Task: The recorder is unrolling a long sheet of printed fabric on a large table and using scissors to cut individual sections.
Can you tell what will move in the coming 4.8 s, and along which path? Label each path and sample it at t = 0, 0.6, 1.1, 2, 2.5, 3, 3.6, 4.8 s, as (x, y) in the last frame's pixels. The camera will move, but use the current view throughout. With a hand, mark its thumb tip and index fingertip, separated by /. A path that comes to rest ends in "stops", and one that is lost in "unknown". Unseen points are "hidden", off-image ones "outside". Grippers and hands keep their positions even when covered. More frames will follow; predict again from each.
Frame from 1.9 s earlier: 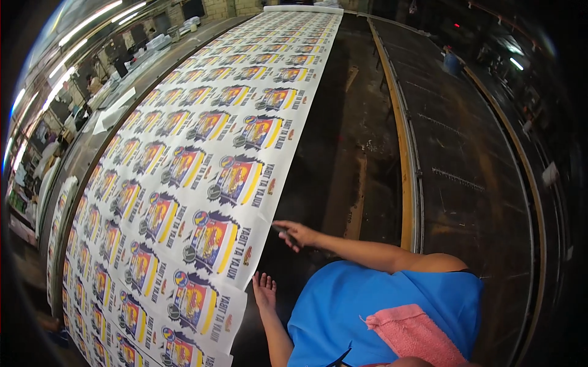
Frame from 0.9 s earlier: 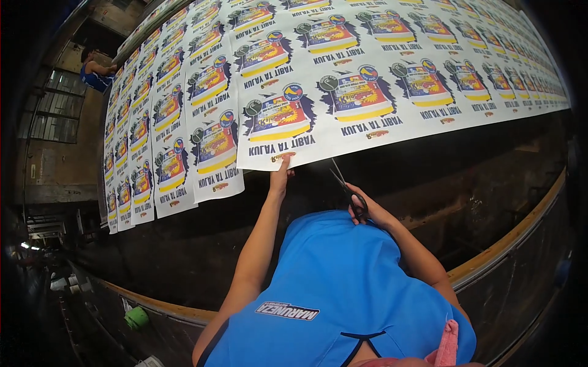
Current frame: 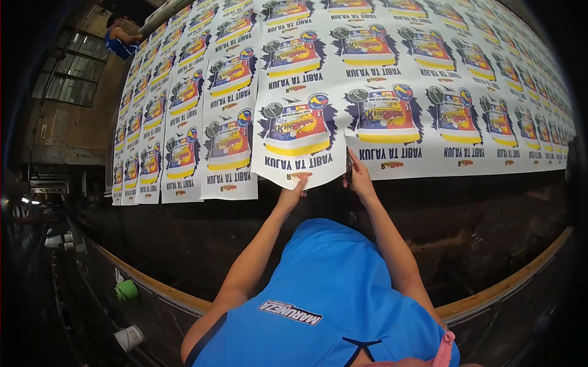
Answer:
black-handled scissors: (349, 165) (351, 144) (343, 79) (339, 19) (458, 150) (434, 198) (430, 166) (394, 40)
long white printed fabric sheet: (294, 87) (295, 79) (285, 76) (295, 91) (369, 82) (369, 82) (380, 74) (362, 46)
left hand: (305, 176)/(309, 176) (304, 187)/(307, 192) (296, 191)/(299, 190) (301, 207)/(300, 216) (378, 173)/(371, 167) (407, 174)/(418, 153) (409, 177)/(423, 154) (407, 147)/(417, 149)
right hand: (347, 166)/(348, 151) (349, 146)/(353, 132) (341, 77)/(342, 71) (344, 17)/(338, 20) (458, 150)/(459, 142) (437, 205)/(432, 193) (431, 166)/(428, 153) (395, 37)/(391, 32)

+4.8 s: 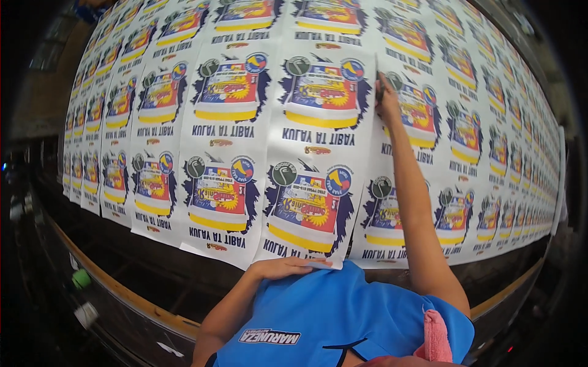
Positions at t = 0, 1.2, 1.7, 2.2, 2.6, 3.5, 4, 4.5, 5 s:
black-handled scissors: (378, 85) (442, 252) (404, 280) (410, 279) (415, 262) (439, 144) (443, 71) (461, 136) (479, 254)
long white printed fabric sheet: (308, 128) (392, 157) (416, 175) (420, 171) (426, 179) (437, 151) (407, 138) (422, 144) (467, 164)
left hand: (310, 273)/(327, 266) (356, 259)/(354, 248) (389, 269)/(410, 247) (399, 261)/(416, 251) (400, 266)/(415, 256) (410, 265)/(410, 260) (409, 261)/(408, 262) (417, 263)/(409, 262) (432, 257)/(423, 252)
right hand: (380, 83)/(378, 73) (440, 258)/(444, 248) (400, 287)/(407, 272) (409, 284)/(413, 268) (414, 265)/(420, 250) (439, 147)/(440, 134) (442, 68)/(440, 59) (465, 139)/(463, 127) (480, 253)/(484, 247)

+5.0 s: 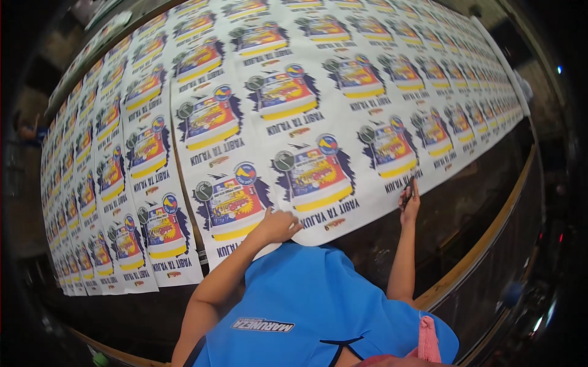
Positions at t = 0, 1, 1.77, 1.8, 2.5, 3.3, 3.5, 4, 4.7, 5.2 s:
black-handled scissors: (408, 191) (385, 225) (366, 172) (366, 170) (353, 141) (306, 41) (307, 30) (410, 127) (431, 205) (438, 194)
long white printed fabric sheet: (262, 119) (306, 117) (307, 119) (306, 118) (302, 120) (273, 128) (273, 134) (302, 111) (377, 105) (382, 103)
left hand: (302, 228)/(296, 228) (349, 221)/(364, 198) (350, 214)/(369, 198) (352, 214)/(370, 198) (358, 214)/(371, 206) (356, 210)/(369, 206) (357, 208)/(368, 205) (375, 201)/(368, 199) (412, 199)/(418, 175) (411, 189)/(420, 170)
right hand: (407, 188)/(412, 180) (385, 230)/(381, 215) (365, 175)/(360, 164) (365, 174)/(360, 163) (353, 145)/(350, 132) (306, 37)/(301, 36) (308, 27)/(302, 26) (411, 127)/(409, 119) (434, 208)/(428, 200) (439, 197)/(434, 186)

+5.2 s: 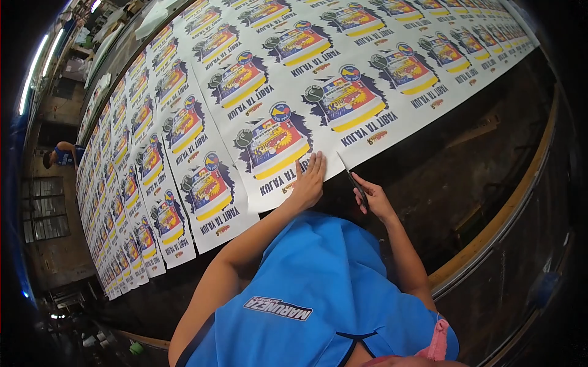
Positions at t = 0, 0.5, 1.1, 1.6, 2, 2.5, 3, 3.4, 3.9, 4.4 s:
black-handled scissors: (356, 185) (339, 155) (324, 132) (282, 70) (260, 37) (261, 24) (427, 90) (423, 147) (420, 140) (415, 128)
long white printed fabric sheet: (248, 101) (251, 102) (243, 91) (235, 98) (228, 112) (231, 112) (269, 88) (306, 66) (316, 66) (323, 68)
left hand: (315, 184)/(323, 158) (313, 185)/(325, 160) (306, 181)/(325, 161) (313, 173)/(329, 165) (316, 167)/(332, 162) (316, 155)/(330, 160) (336, 173)/(335, 166) (380, 159)/(376, 147) (391, 138)/(393, 111) (392, 139)/(396, 114)
right hand: (355, 190)/(352, 174) (338, 157)/(331, 143) (323, 135)/(319, 122) (284, 70)/(277, 64) (255, 35)/(253, 31) (260, 25)/(257, 25) (425, 83)/(427, 82) (421, 152)/(423, 143) (423, 147)/(416, 132) (419, 133)/(410, 121)

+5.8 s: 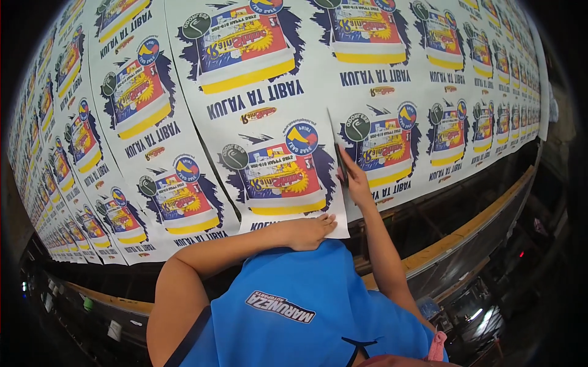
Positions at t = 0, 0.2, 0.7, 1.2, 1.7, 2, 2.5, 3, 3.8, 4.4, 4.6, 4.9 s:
black-handled scissors: (341, 161) (332, 108) outside outside (430, 100) (460, 173) (405, 204) (416, 210) (413, 175) (415, 122) (419, 79) (411, 28)
long white printed fabric sheet: (266, 115) (253, 116) (220, 109) (223, 113) (260, 101) (316, 88) (396, 97) (401, 96) (419, 102) (419, 81) (392, 68) (367, 64)
left hand: (319, 239)/(335, 221) (319, 241)/(335, 223) (328, 236)/(340, 224) (336, 227)/(336, 221) (334, 214)/(328, 208) (322, 205)/(316, 198) (390, 201)/(399, 177) (387, 194)/(406, 178) (393, 202)/(408, 185) (402, 201)/(409, 187) (404, 200)/(407, 189) (406, 197)/(409, 191)
right hand: (340, 171)/(340, 149) (329, 110)/(331, 89) outside outside (430, 98)/(430, 85) (463, 172)/(464, 167) (404, 213)/(406, 196) (414, 216)/(417, 198) (413, 179)/(416, 163) (414, 123)/(416, 105) (419, 80)/(417, 63) (411, 25)/(407, 12)

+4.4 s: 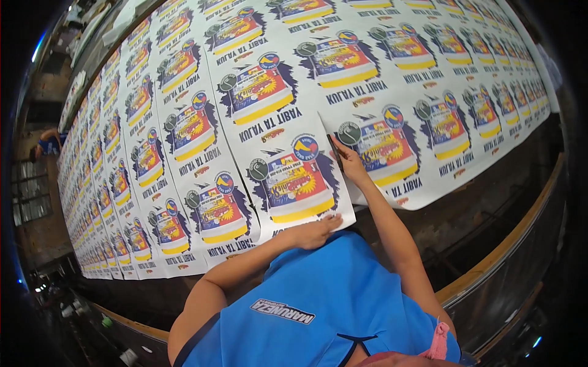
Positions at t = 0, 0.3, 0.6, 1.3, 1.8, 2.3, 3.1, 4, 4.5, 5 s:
black-handled scissors: (335, 152) (322, 111) (307, 70) (290, 20) (458, 144) (439, 207) (439, 210) (429, 169) (400, 92) (369, 32)
long white printed fabric sheet: (266, 115) (258, 116) (256, 120) (246, 123) (291, 111) (345, 103) (362, 101) (370, 108) (359, 90) (335, 94)
left hand: (330, 232)/(343, 218) (336, 232)/(346, 222) (338, 229)/(350, 224) (347, 217)/(353, 224) (345, 221)/(328, 190) (346, 220)/(326, 187) (409, 196)/(424, 176) (413, 207)/(426, 190) (423, 207)/(432, 194) (427, 199)/(434, 197)
right hand: (332, 153)/(331, 137) (320, 112)/(316, 98) (304, 68)/(300, 60) (288, 19)/(284, 15) (457, 139)/(459, 131) (441, 212)/(441, 201) (441, 220)/(436, 202) (427, 172)/(424, 155) (398, 92)/(395, 80) (367, 29)/(360, 23)

